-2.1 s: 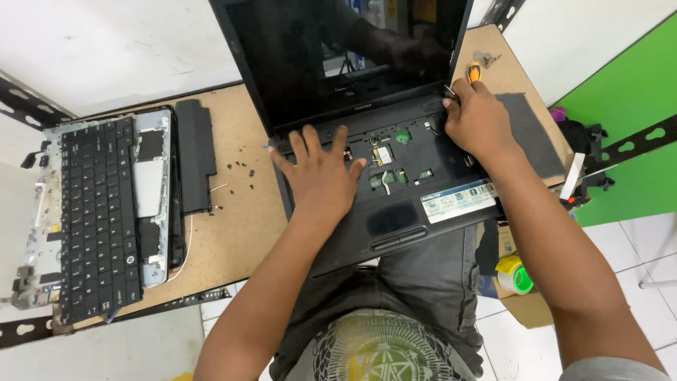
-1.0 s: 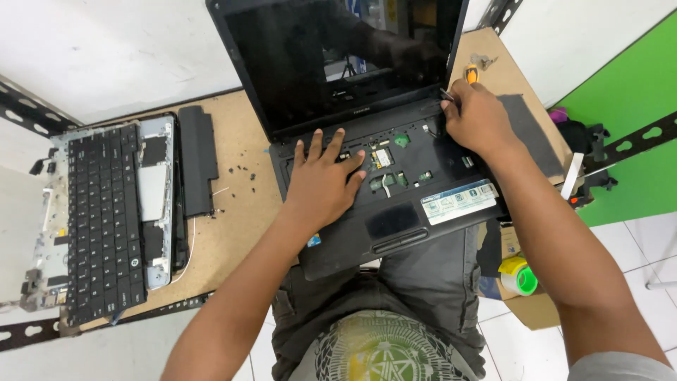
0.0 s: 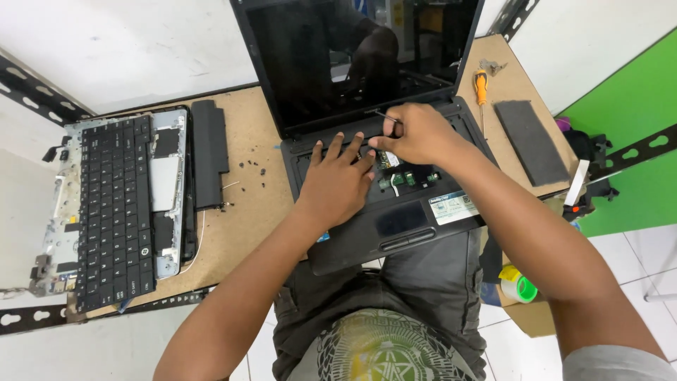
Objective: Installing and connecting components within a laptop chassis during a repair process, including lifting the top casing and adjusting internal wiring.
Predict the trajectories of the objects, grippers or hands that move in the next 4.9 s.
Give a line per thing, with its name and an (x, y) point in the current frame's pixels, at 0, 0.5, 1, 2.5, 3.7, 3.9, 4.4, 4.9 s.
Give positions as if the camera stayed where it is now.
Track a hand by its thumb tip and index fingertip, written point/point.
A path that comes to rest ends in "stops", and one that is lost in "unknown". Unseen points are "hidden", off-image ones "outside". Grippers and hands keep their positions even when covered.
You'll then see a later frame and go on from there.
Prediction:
black laptop top casing with touchpad: (391, 188) (387, 189) (389, 188) (413, 146) (417, 147) stops
black metal tweezers: (388, 117) (370, 123) (376, 121) hidden hidden hidden hidden hidden
left hand: (372, 174)/(372, 156) (364, 181)/(367, 165) (371, 275)/(372, 205) (368, 197)/(368, 162) (363, 196)/(374, 164) stops
right hand: (378, 145)/(391, 138) (369, 154)/(385, 146) (370, 151)/(386, 143) (377, 183)/(388, 165) (381, 190)/(392, 180) (370, 184)/(383, 168) (375, 184)/(378, 159) (400, 188)/(414, 190)

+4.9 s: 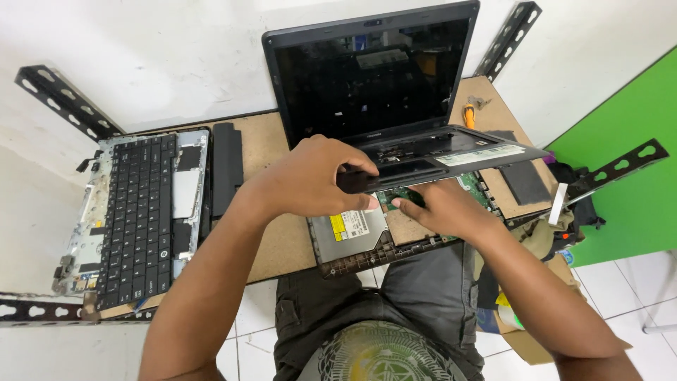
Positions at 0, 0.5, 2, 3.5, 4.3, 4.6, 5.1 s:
black laptop top casing with touchpad: (416, 158) (416, 154) (404, 144) (399, 134) (401, 136) (400, 140) (396, 146)
left hand: (370, 200)/(379, 176) (369, 185)/(375, 168) (357, 167)/(353, 159) (357, 153)/(351, 145) (358, 153)/(353, 147) (360, 157)/(353, 150) (359, 164)/(353, 158)
right hand: (400, 201)/(412, 204) (391, 181)/(414, 200) (404, 171)/(410, 170) (384, 171)/(392, 171) (374, 171)/(389, 174) (372, 171)/(390, 171) (376, 165)/(387, 168)

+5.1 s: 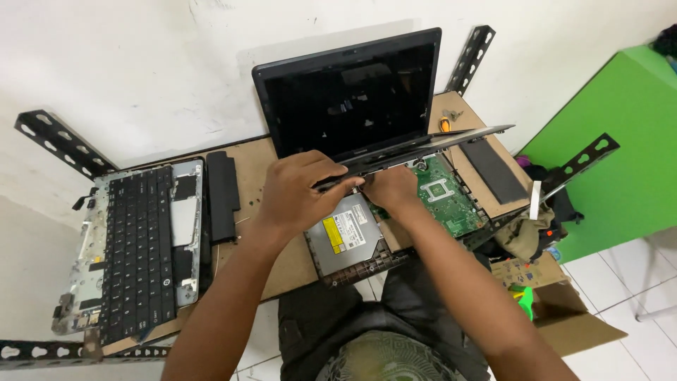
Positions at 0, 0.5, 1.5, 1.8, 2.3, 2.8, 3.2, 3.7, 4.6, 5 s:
black laptop top casing with touchpad: (386, 159) (384, 154) (388, 169) (388, 171) (384, 172) (383, 179) (388, 182) (391, 174) (371, 103) (360, 105)
black metal tweezers: hidden hidden hidden hidden hidden hidden hidden hidden (397, 148) (398, 167)
left hand: (354, 178)/(348, 173) (353, 174)/(340, 162) (381, 203)/(380, 191) (371, 198)/(371, 195) (376, 189)/(375, 182) (371, 204)/(376, 179) (378, 207)/(381, 176) (392, 203)/(395, 172) (356, 143)/(360, 137) (350, 163)/(353, 156)
right hand: (367, 180)/(378, 182) (377, 182)/(381, 188) (395, 174)/(397, 185) (401, 181)/(401, 190) (417, 208)/(417, 213) (426, 226)/(424, 228) (405, 210)/(403, 212) (397, 189)/(395, 192) (386, 162)/(379, 163) (382, 177)/(378, 179)

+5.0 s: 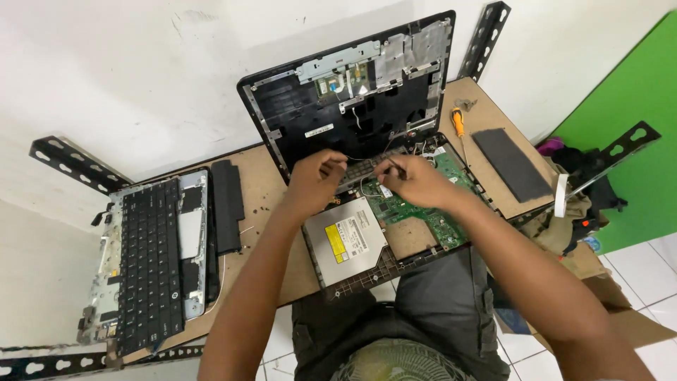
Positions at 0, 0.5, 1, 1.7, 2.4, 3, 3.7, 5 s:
black metal tweezers: (397, 167) (400, 174) (393, 181) (398, 178) (392, 174) (390, 174) (388, 173) (396, 189)
thin white antenna wire: (364, 186) (375, 194) (379, 186) (378, 184) (378, 188) (378, 189) (378, 189) (367, 191)
left hand: (344, 167)/(348, 159) (373, 199)/(376, 195) (378, 197)/(371, 200) (373, 189)/(375, 184) (372, 188)/(369, 189) (371, 188)/(369, 191) (366, 191)/(369, 193) (357, 198)/(361, 195)
right hand: (380, 179)/(376, 181) (390, 186)/(382, 185) (390, 194)/(392, 194) (388, 190)/(385, 185) (387, 190)/(385, 188) (387, 190)/(384, 189) (387, 191)/(384, 188) (383, 199)/(380, 196)

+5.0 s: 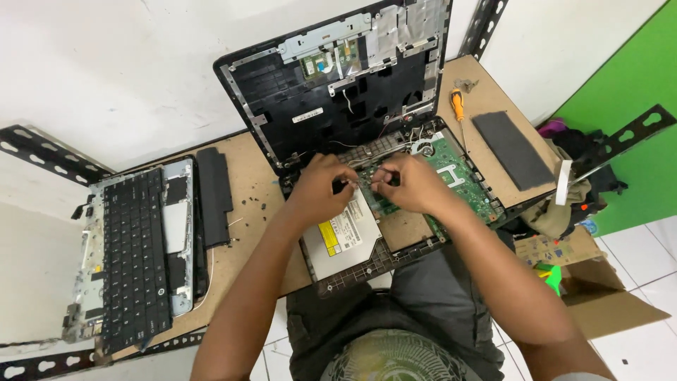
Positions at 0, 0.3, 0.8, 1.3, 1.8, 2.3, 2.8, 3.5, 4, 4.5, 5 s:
black metal tweezers: (392, 177) (394, 175) (394, 179) (396, 182) (396, 180) (397, 179) (397, 179) (397, 179) (389, 162) stops
thin white antenna wire: (362, 180) (363, 180) (363, 181) (369, 177) (373, 175) (377, 174) (377, 175) (379, 175) (375, 173) stops
left hand: (351, 187)/(355, 184) (354, 185)/(355, 184) (349, 185)/(353, 186) (361, 178)/(363, 181) (367, 182)/(361, 185) (364, 182)/(366, 183) (359, 185)/(367, 185) (363, 186)/(373, 183) (359, 182)/(369, 186) (362, 181)/(369, 185) (365, 179)/(369, 179)

